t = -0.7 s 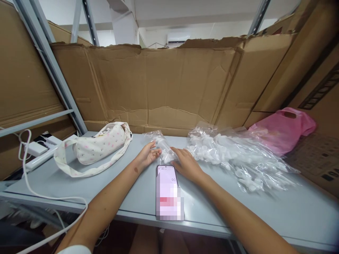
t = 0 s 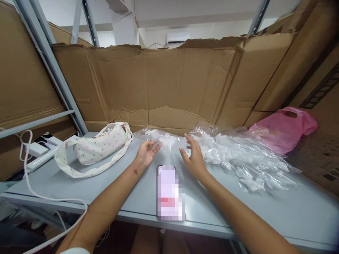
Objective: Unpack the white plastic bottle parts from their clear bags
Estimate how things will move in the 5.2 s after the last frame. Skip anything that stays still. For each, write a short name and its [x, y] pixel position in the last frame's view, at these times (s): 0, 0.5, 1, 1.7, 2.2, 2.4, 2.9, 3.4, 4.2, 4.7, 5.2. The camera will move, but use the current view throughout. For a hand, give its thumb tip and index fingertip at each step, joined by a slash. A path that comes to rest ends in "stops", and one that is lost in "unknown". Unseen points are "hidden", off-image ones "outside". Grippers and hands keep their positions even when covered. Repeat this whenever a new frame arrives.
clear plastic bag: [156, 140] [161, 144] [177, 139] [185, 138] [183, 140] [183, 139] [199, 137] [195, 136] [188, 136] [184, 133] [184, 131]
white and clear syringe-style bottle: [159, 138] [165, 143] [177, 137] [186, 135] [182, 137] [178, 139] [153, 136] [148, 139] stops
bunch of small white nozzle parts: [168, 143] [176, 145] [186, 147] [191, 148] [190, 148] [189, 148] [193, 150] [193, 151] [190, 147] [185, 143] [162, 150]
white nozzle tip: hidden hidden hidden hidden hidden hidden [166, 131] [158, 134] stops
left hand: [152, 143]/[150, 144] [174, 153]/[172, 155] [159, 141]/[163, 147] [161, 148]/[164, 140] [158, 147]/[156, 141] [161, 147]/[159, 143] [141, 138]/[139, 136] [140, 142]/[140, 141] [158, 147]/[159, 146] [159, 147]/[155, 147] [161, 149]/[158, 148]
right hand: [182, 148]/[185, 135] [178, 149]/[171, 148] [194, 141]/[190, 140] [199, 140]/[199, 138] [196, 142]/[197, 138] [195, 142]/[194, 137] [212, 138]/[213, 135] [208, 138]/[208, 134] [197, 140]/[197, 134] [193, 142]/[195, 131] [187, 143]/[186, 137]

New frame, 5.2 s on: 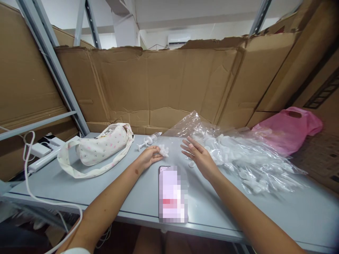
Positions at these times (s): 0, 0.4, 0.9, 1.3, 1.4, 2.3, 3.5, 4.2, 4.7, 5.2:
clear plastic bag: [185, 132] [189, 131] [188, 127] [186, 127] [183, 130] [183, 134] [173, 129] [174, 126] [169, 144] [173, 180]
bunch of small white nozzle parts: [164, 151] [168, 158] stops
left hand: [162, 150]/[159, 149] [163, 150]/[165, 150] [165, 158]/[164, 154] [164, 152]/[163, 152] [163, 152]/[163, 153] [163, 147]/[161, 145] [167, 152]/[166, 139] [163, 147]/[162, 137] [162, 145]/[160, 144] [160, 140]/[166, 144]
right hand: [189, 144]/[188, 137] [197, 140]/[195, 136] [201, 140]/[196, 133] [199, 143]/[193, 134] [197, 145]/[190, 137] [199, 140]/[195, 135] [185, 148]/[185, 144] [185, 150]/[185, 142] [183, 151]/[180, 147] [181, 151]/[180, 158]

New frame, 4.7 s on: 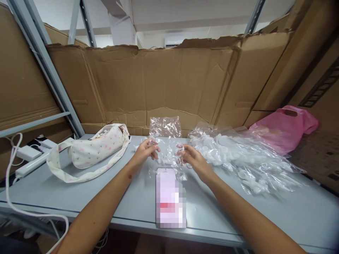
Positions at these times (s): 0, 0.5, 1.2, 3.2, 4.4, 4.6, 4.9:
clear plastic bag: [166, 145] [170, 182] [158, 175] [138, 148] stops
white and clear syringe-style bottle: [145, 142] [145, 142] [145, 142] hidden [174, 147] [174, 149] [176, 146]
white nozzle tip: [156, 135] [156, 135] [156, 135] hidden [160, 151] [160, 155] [161, 152]
left hand: [159, 146]/[157, 144] [156, 140]/[163, 145] [149, 136]/[156, 141] unknown
right hand: [181, 151]/[178, 148] [178, 152]/[178, 159] [176, 155]/[177, 161] [148, 145]/[149, 141] [184, 139]/[181, 145] [184, 139]/[181, 147] [188, 139]/[183, 145]

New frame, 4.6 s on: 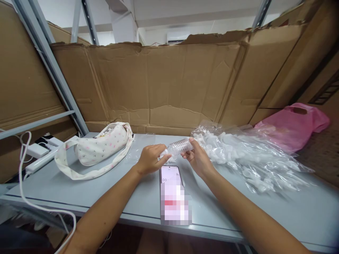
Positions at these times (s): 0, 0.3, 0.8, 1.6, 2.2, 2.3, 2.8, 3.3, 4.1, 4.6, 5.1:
white and clear syringe-style bottle: [180, 147] [181, 145] [185, 142] [183, 157] [183, 146] stops
white nozzle tip: [165, 153] [165, 150] [167, 145] [166, 148] [166, 151] [166, 151] [170, 150] [165, 150] [165, 148] [164, 149] [164, 146]
left hand: [170, 155]/[165, 156] [170, 152]/[166, 155] [167, 150]/[170, 145] [176, 169]/[170, 169] [172, 154]/[167, 150] [172, 154]/[167, 154] [172, 148]/[170, 160] [167, 144]/[166, 155] [167, 143]/[168, 150] [167, 148]/[166, 150] [168, 147]/[167, 147]
right hand: [189, 138]/[186, 145] [193, 137]/[188, 143] [192, 138]/[190, 137] [181, 164]/[180, 150] [193, 136]/[188, 144] [193, 137]/[187, 145] [194, 136]/[188, 136] [191, 138]/[186, 141] [190, 140]/[187, 140] stops

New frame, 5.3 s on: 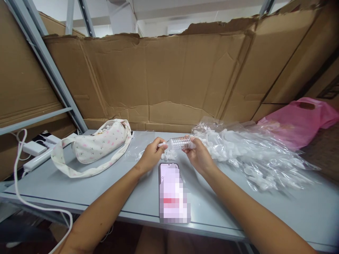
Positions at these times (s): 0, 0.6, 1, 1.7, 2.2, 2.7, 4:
white and clear syringe-style bottle: [182, 143] [183, 141] [182, 142] [188, 139] [186, 141] [176, 144] [177, 147]
white nozzle tip: [162, 145] [161, 142] [160, 141] [159, 152] hidden hidden hidden
left hand: [166, 145]/[165, 147] [167, 144]/[164, 144] [162, 136]/[159, 151] [154, 153]/[159, 153] [159, 153]/[165, 147] [173, 153]/[169, 142] [178, 159]/[174, 146]
right hand: [190, 137]/[187, 140] [191, 136]/[188, 138] [191, 138]/[188, 138] [197, 135]/[194, 133] [194, 135]/[191, 134] [189, 135]/[181, 140] [197, 132]/[183, 134]

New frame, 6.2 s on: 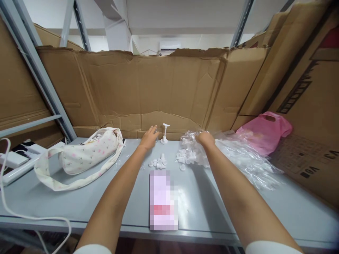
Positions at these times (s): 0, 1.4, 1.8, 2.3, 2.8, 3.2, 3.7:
clear plastic bag: [192, 147] [154, 134] [160, 134] [171, 147] [174, 149] [174, 144] [183, 140]
white and clear syringe-style bottle: [190, 140] [161, 138] [168, 139] [176, 142] [175, 143] [174, 142] [162, 145]
left hand: [153, 139]/[160, 134] [155, 146]/[152, 130] [149, 143]/[150, 135] [144, 143]/[145, 140] [152, 155]/[155, 140] [153, 153]/[155, 142] [147, 147]/[147, 148]
right hand: [196, 137]/[199, 136] [178, 143]/[174, 141] [184, 142]/[178, 144] [190, 140]/[187, 140] [191, 142]/[187, 140] [194, 140]/[193, 137] [201, 136]/[200, 133]

